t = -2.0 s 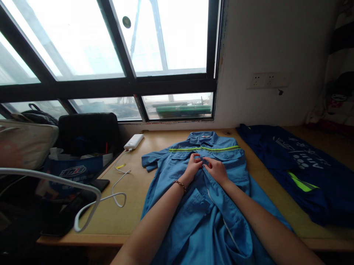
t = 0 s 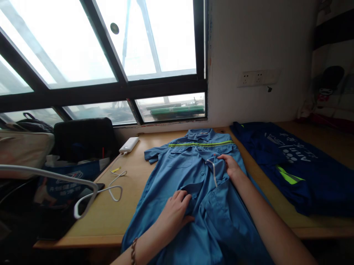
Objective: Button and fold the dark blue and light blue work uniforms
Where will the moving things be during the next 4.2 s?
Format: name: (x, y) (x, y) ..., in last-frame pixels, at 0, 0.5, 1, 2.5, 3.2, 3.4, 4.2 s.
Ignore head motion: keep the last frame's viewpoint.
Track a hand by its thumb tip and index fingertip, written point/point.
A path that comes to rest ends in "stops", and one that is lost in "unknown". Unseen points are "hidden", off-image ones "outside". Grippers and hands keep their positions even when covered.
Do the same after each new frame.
left hand: (193, 217)/(193, 198) (200, 205)/(207, 204) (202, 171)/(200, 169) (196, 165)/(195, 163) (196, 163)/(196, 162) (197, 164)/(194, 161) (195, 165)/(189, 156)

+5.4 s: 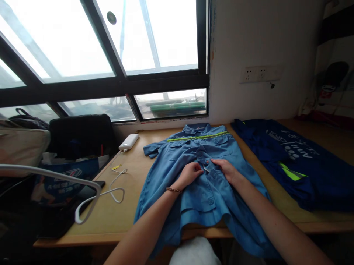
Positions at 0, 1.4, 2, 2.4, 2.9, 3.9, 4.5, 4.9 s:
light blue work shirt: (201, 177) (200, 176) (200, 176) (201, 176) (200, 176) (200, 175) (200, 172) (199, 167)
left hand: (203, 171)/(202, 170) (204, 168)/(202, 169) (202, 169)/(199, 166) (202, 169)/(199, 165) (201, 169)/(197, 164) (203, 169)/(198, 164) (202, 161)/(202, 156) (207, 164)/(207, 158)
right hand: (210, 161)/(207, 161) (204, 166)/(205, 168) (202, 173)/(203, 168) (202, 174)/(202, 168) (201, 174)/(201, 167) (202, 176)/(199, 168) (206, 180)/(202, 180) (216, 166)/(214, 164)

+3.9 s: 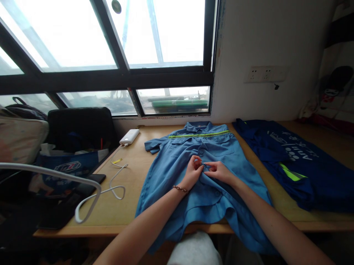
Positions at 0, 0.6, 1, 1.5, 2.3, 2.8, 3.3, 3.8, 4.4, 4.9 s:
light blue work shirt: (203, 172) (202, 169) (202, 165) stops
left hand: (206, 166)/(201, 162) (205, 159)/(205, 154) (209, 162)/(210, 156) (212, 160)/(213, 155) (223, 178)/(221, 174) (222, 179)/(218, 175) (224, 173)/(220, 173) (220, 167)/(217, 167) (218, 160)/(213, 161) (219, 161)/(214, 162)
right hand: (204, 173)/(201, 165) (209, 178)/(205, 177) (218, 164)/(216, 162) (218, 163)/(217, 162) (227, 153)/(226, 154) (222, 175)/(226, 181) (231, 151)/(227, 153) (217, 162)/(218, 165) (222, 157)/(219, 159) (219, 161)/(219, 163)

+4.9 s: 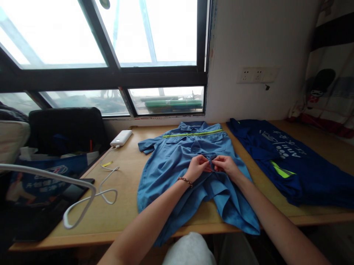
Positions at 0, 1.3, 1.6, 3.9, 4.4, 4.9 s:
light blue work shirt: (196, 165) (196, 165) (198, 169) (199, 188) (196, 185) (197, 185)
left hand: (213, 162)/(208, 162) (210, 163)/(207, 159) (210, 173)/(206, 163) (146, 203)/(149, 190) (161, 155)/(156, 150) unknown
right hand: (213, 161)/(213, 163) (210, 161)/(215, 168) (212, 168)/(216, 173) unknown

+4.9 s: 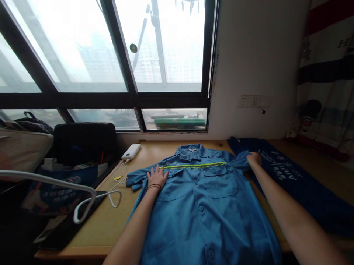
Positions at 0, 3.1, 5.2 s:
right hand: (247, 151)/(246, 151) (213, 169)/(215, 165) (213, 169)/(215, 165)

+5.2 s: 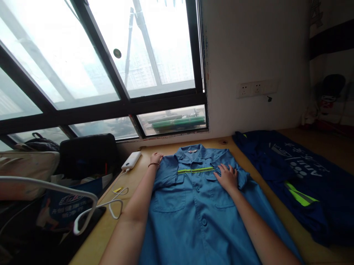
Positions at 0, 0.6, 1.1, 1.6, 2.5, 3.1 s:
light blue work shirt: (202, 207) (202, 209) (203, 201) (203, 193) (210, 190) (207, 205)

